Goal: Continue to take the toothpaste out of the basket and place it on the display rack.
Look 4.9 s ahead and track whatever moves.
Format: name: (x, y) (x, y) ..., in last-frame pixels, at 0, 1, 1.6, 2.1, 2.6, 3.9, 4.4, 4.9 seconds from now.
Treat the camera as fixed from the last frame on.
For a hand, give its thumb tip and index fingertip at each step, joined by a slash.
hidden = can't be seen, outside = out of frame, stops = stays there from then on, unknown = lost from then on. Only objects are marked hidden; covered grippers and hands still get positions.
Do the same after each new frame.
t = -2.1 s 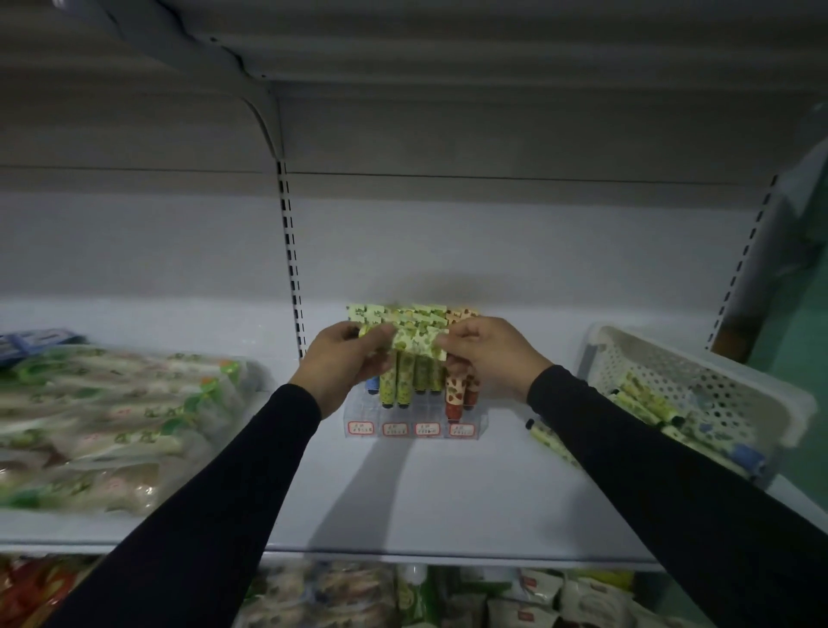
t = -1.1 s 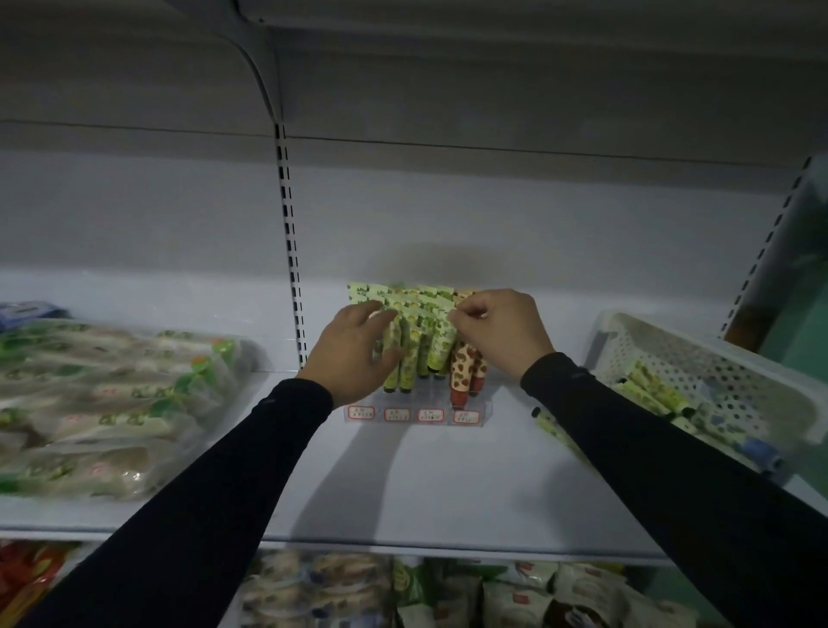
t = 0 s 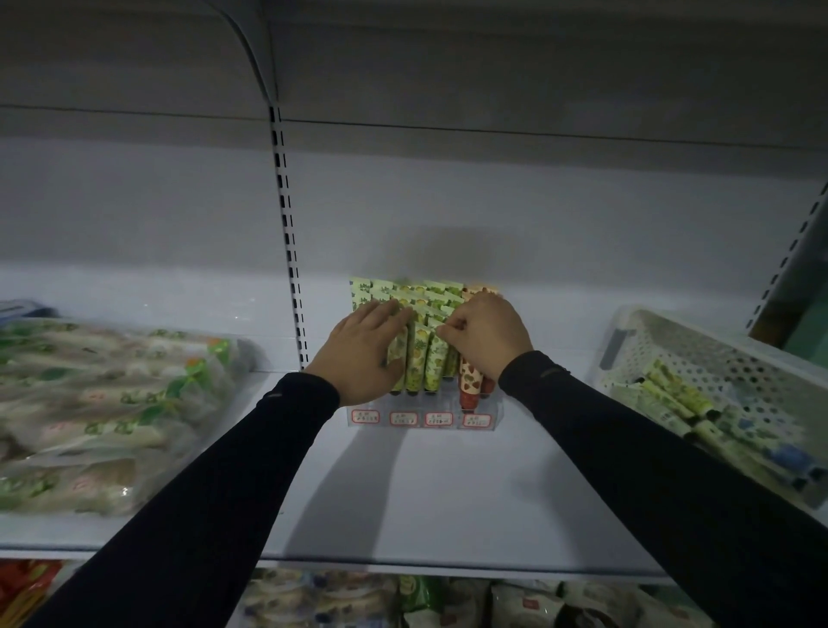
green patterned tube with black cap: hidden hidden hidden (697, 465) (691, 453) (644, 352) (513, 303) (478, 300)
green patterned tube with black cap: (571, 434) (571, 434) (571, 434) (571, 434) (583, 456) (485, 449) (400, 345) (415, 349)
green and blue floral tube: hidden hidden (621, 437) (621, 437) (621, 449) (508, 443) (410, 337) (425, 339)
orange tube with black cap: hidden hidden hidden (652, 470) (648, 462) (635, 476) stops
left hand: (398, 361)/(407, 307) (397, 350)/(401, 295) (526, 407)/(509, 368) (593, 457)/(599, 403) (604, 471)/(587, 439) (493, 482)/(494, 438) (397, 370)/(402, 355) (406, 367)/(434, 316)
right hand: (438, 323)/(452, 345) (458, 304)/(469, 332) (615, 412)/(616, 382) (652, 472)/(677, 482) (645, 473)/(662, 470) (608, 336)/(618, 326) (524, 269)/(519, 297) (481, 269)/(502, 299)

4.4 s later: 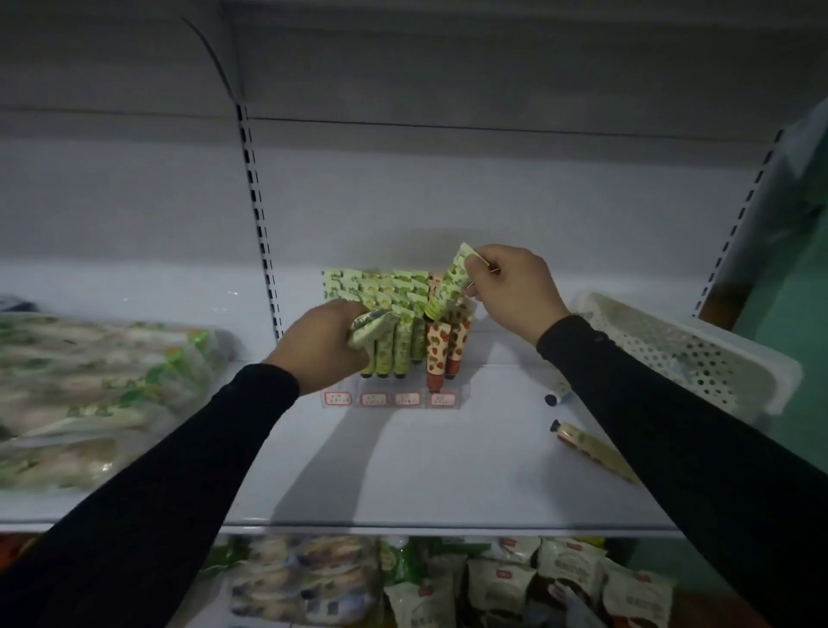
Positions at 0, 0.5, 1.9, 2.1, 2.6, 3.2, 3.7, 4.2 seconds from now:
green patterned tube with black cap: (450, 282) (422, 281) (413, 334) (413, 335) (413, 335) (414, 333) (415, 343) (415, 343)
green patterned tube with black cap: (370, 331) (386, 333) (383, 330) (384, 330) (384, 330) (378, 327) (362, 348) (385, 367)
green and blue floral tube: (367, 319) (386, 321) (381, 320) (382, 319) (382, 319) (377, 316) (375, 353) (373, 399)
left hand: (362, 352)/(365, 337) (373, 350)/(399, 302) (377, 350)/(398, 301) (376, 349)/(398, 301) (377, 350)/(398, 300) (376, 345)/(392, 292) (400, 322)/(371, 344) (401, 344)/(407, 367)
right hand: (475, 255)/(472, 281) (438, 257)/(458, 283) (415, 314)/(432, 325) (425, 308)/(441, 330) (420, 310)/(437, 331) (427, 286)/(432, 299) (412, 331)/(417, 341) (393, 401)/(396, 376)

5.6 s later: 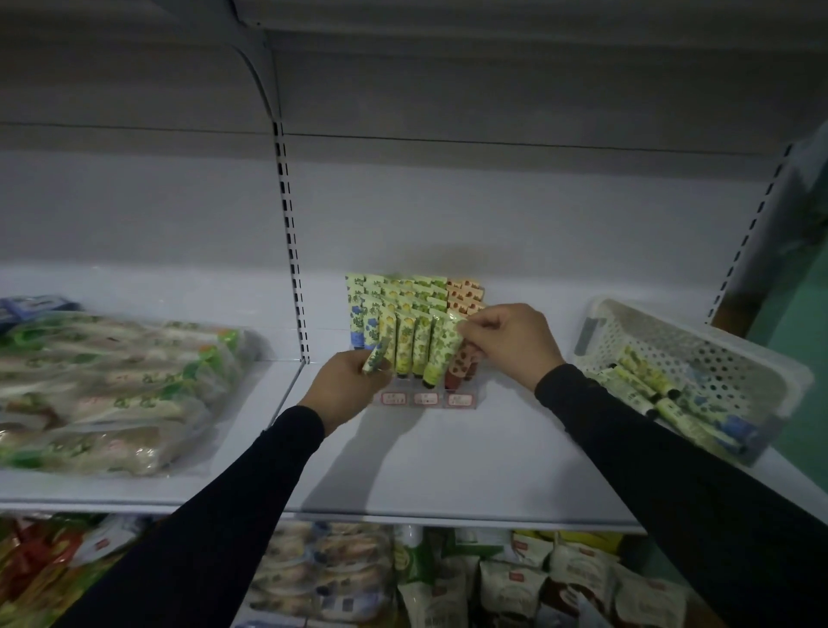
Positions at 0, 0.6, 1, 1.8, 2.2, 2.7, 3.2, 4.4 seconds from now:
green and blue floral tube: (375, 357) (359, 369) (364, 370) (359, 388) stops
left hand: (385, 369)/(389, 374) (363, 377)/(362, 396) (369, 379)/(366, 399) (369, 391)/(360, 416) stops
right hand: (460, 323)/(461, 332) (448, 329)/(456, 348) (447, 327)/(454, 348) (443, 328)/(454, 348) (454, 330)/(470, 353) (449, 327)/(463, 351) (444, 326)/(460, 348) (472, 332)/(479, 340)

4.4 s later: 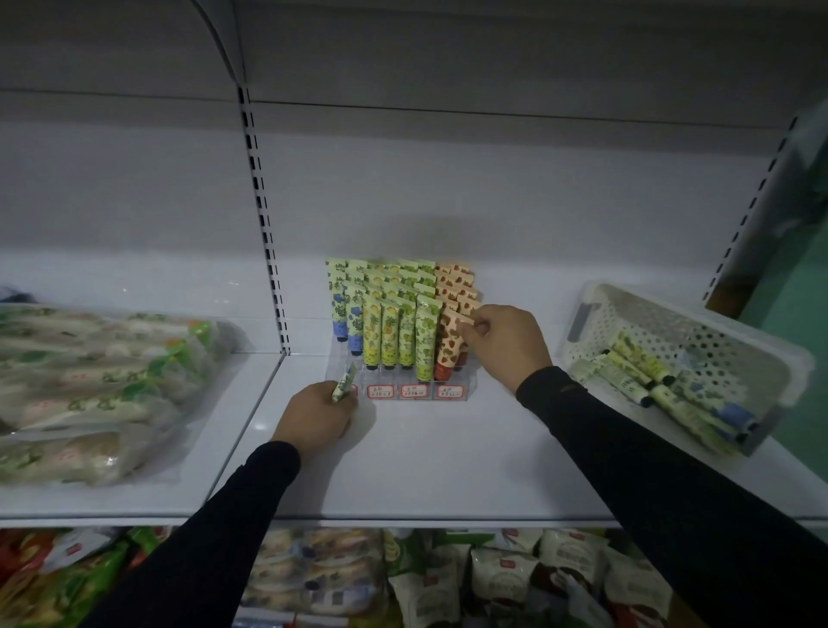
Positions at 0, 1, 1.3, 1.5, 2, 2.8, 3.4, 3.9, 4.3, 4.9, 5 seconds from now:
green and blue floral tube: (344, 383) (343, 383) (345, 383) (346, 384) (341, 381) (411, 402) (377, 345) (342, 305) (336, 314) stops
left hand: (350, 391)/(343, 417) (350, 395)/(342, 419) (351, 397)/(343, 418) (351, 396)/(343, 419) (353, 385)/(345, 397) (435, 379)/(398, 395) (362, 383)/(360, 394) (336, 421)/(309, 420) (336, 421)/(309, 419) (336, 417)/(313, 403) (336, 418)/(313, 403)
right hand: (463, 320)/(469, 329) (453, 314)/(463, 332) (454, 314)/(465, 334) (446, 314)/(461, 334) (447, 314)/(463, 340) (428, 350)/(425, 355) (391, 306)/(389, 317) (358, 263)/(375, 291) (345, 278)/(357, 303) (346, 284)/(356, 296) (345, 285)/(356, 294)

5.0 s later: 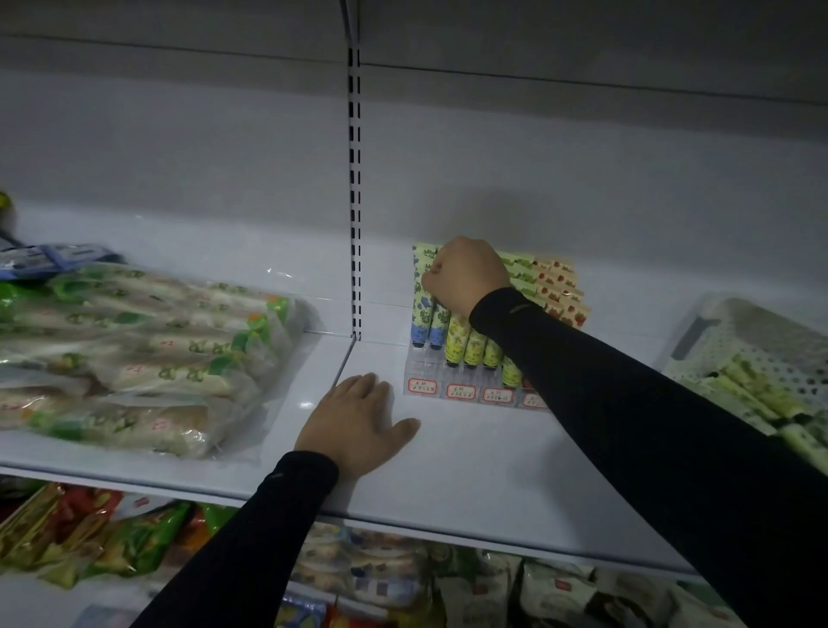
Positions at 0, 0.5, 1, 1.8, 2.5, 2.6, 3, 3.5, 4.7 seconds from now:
orange tube with black cap: hidden hidden hidden (720, 482) (708, 434) (706, 414) (672, 381) (663, 385) (389, 412)
green and blue floral tube: hidden hidden hidden hidden (728, 410) (719, 407) (712, 399) (714, 382) (561, 353)
green and blue floral tube: (701, 394) (701, 394) (701, 394) (701, 394) (701, 394) (701, 394) (700, 385) (685, 379) (410, 358)
left hand: (416, 416)/(388, 396) (416, 417)/(387, 402) (418, 418)/(388, 401) (677, 461)/(640, 405) (708, 435)/(704, 412) (707, 412)/(695, 401) (685, 386)/(666, 386) (685, 408)/(672, 405) (428, 375)/(410, 376)
right hand: (436, 274)/(451, 285) (430, 272)/(447, 285) (510, 271)/(512, 270) (737, 423)/(754, 415) (734, 417)/(737, 418) (730, 418)/(735, 411) (720, 425)/(721, 412) (716, 409)/(716, 391) (583, 317)/(594, 347)

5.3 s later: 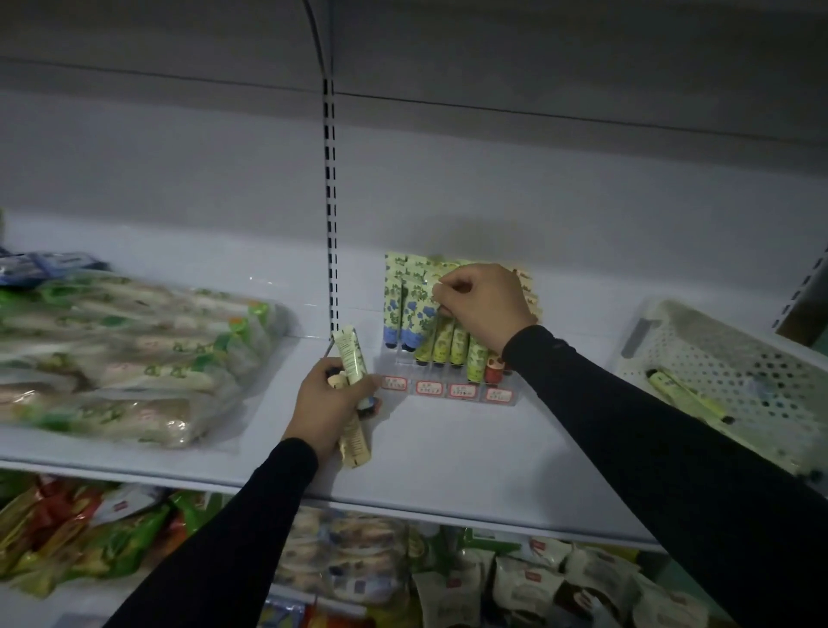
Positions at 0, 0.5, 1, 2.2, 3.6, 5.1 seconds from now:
orange tube with black cap: (349, 425) (360, 430) (360, 430) (366, 435) (349, 432) (348, 430)
green and blue floral tube: (418, 315) (409, 323) (408, 326) (408, 342) stops
green and blue floral tube: (353, 365) (365, 367) (364, 368) (387, 365) (404, 323) (388, 328)
left hand: (378, 379)/(359, 375) (384, 388)/(367, 379) (383, 388)/(366, 378) (401, 388)/(381, 379) (351, 390)/(352, 379) (354, 391)/(357, 382)
right hand: (440, 284)/(438, 304) (424, 290)/(435, 314) (425, 290)/(436, 307) (418, 321)/(404, 314) (423, 278)/(428, 300) (407, 292)/(415, 306)

